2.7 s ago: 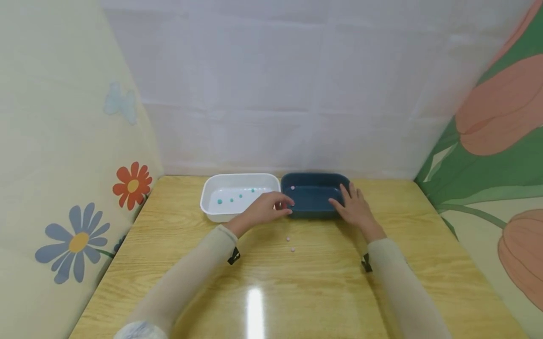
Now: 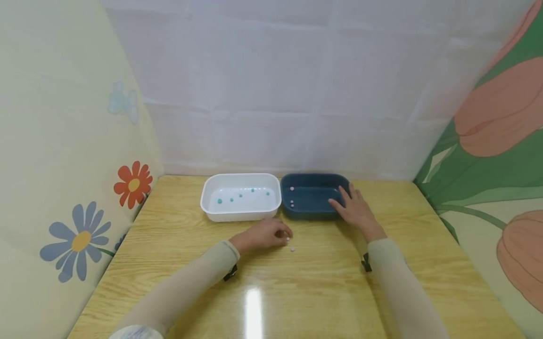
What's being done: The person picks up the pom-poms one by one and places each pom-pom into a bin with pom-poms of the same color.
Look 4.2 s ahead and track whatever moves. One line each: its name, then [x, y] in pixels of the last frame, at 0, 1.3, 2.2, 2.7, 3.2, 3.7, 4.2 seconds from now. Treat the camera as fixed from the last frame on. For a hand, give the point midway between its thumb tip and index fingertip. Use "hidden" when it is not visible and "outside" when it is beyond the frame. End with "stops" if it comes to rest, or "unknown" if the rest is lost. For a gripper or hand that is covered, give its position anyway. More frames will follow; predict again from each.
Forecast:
small pink pom-pom: [288, 239] [289, 238] [297, 226] [300, 218] [301, 208] [302, 200] [305, 194]
left hand: [281, 241] [283, 240] [288, 227] [292, 218] [294, 207] [294, 201] [297, 194]

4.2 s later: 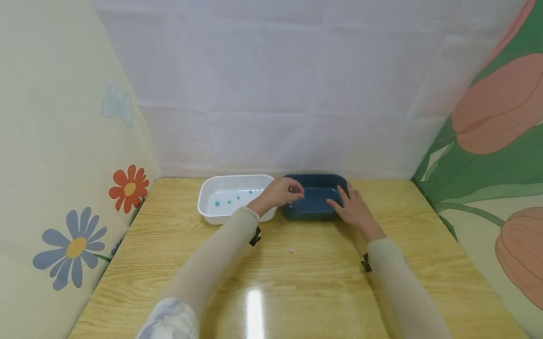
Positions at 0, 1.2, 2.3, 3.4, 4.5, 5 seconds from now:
left hand: [295, 195] [296, 186] [295, 196] [291, 216] [287, 241] [287, 247]

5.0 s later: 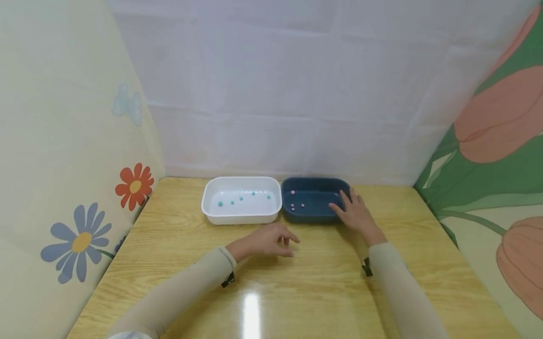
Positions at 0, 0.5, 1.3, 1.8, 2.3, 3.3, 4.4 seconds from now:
small pink pom-pom: [292, 252] [292, 252] [293, 253] [293, 253] [293, 254] [296, 252] [302, 228]
left hand: [288, 249] [286, 252] [286, 254] [286, 255] [286, 255] [287, 254] [294, 230]

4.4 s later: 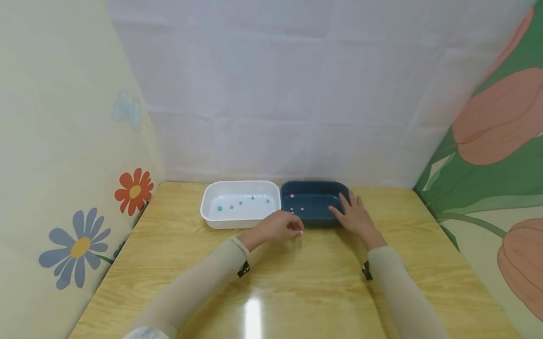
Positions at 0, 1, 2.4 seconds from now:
small pink pom-pom: [301, 232] [303, 208] [306, 207]
left hand: [293, 233] [296, 209] [301, 194]

